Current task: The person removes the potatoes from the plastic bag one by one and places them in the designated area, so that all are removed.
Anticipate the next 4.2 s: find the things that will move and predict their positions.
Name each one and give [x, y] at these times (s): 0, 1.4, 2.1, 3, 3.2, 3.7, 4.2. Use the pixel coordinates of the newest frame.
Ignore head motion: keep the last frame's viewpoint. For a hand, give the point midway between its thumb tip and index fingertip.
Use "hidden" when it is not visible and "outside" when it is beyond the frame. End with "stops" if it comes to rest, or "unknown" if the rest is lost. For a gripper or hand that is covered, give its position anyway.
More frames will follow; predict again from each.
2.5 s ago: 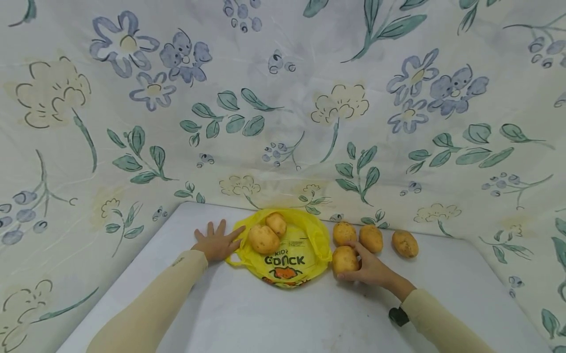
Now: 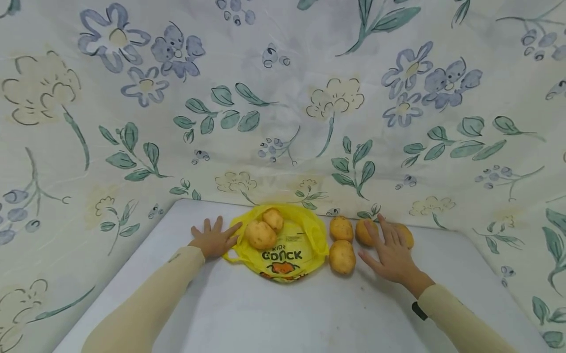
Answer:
right hand: [347, 236] [335, 229] [321, 214] [306, 214] [301, 214] [284, 218] [268, 218]

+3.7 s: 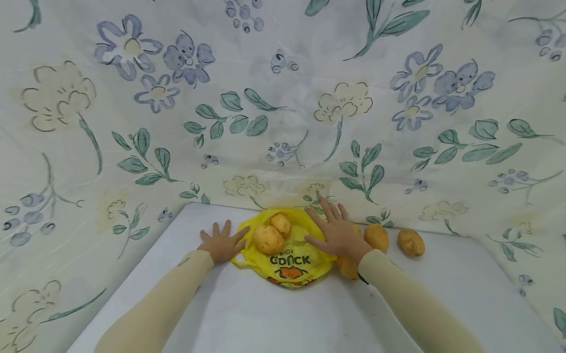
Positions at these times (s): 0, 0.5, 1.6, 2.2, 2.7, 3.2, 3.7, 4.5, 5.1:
right hand: [292, 221] [276, 221] [245, 239] [239, 243] [234, 240] [237, 244] [239, 249] stops

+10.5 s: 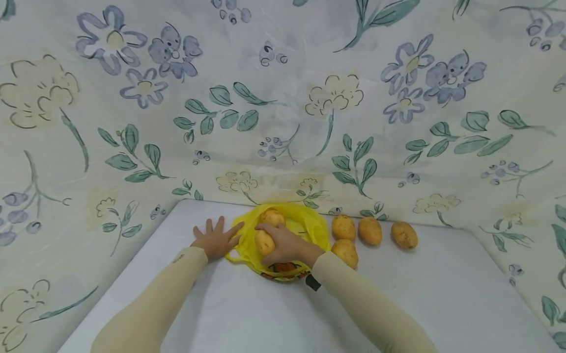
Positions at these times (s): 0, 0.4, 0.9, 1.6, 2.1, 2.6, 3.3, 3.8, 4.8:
large oval potato: [264, 242] [268, 240] [269, 239] [292, 229] [321, 226] [352, 229] [378, 243] [379, 251] [378, 255]
right hand: [244, 244] [245, 241] [245, 240] [267, 229] [296, 224] [327, 227] [352, 238] [353, 244] [352, 250]

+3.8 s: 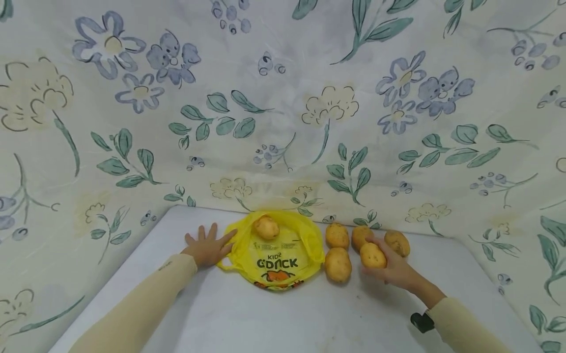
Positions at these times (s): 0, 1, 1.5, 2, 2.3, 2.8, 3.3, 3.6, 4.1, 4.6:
right hand: [348, 251] [347, 257] [345, 258] [344, 258] [344, 258] [342, 258] [344, 258] [354, 252] [379, 235] [380, 230]

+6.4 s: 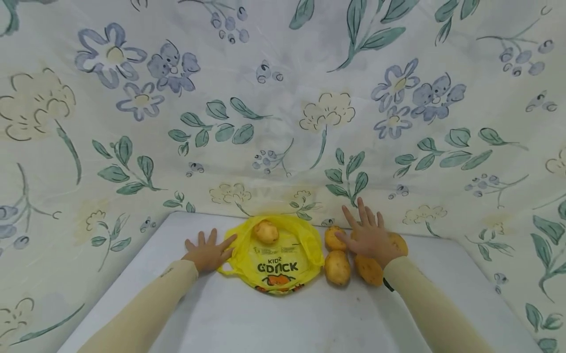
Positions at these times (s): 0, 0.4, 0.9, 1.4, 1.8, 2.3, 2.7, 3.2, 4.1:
small potato: [265, 232] [265, 232] [265, 232] [265, 232] [265, 232] [263, 232] [263, 236] [264, 253] [263, 259]

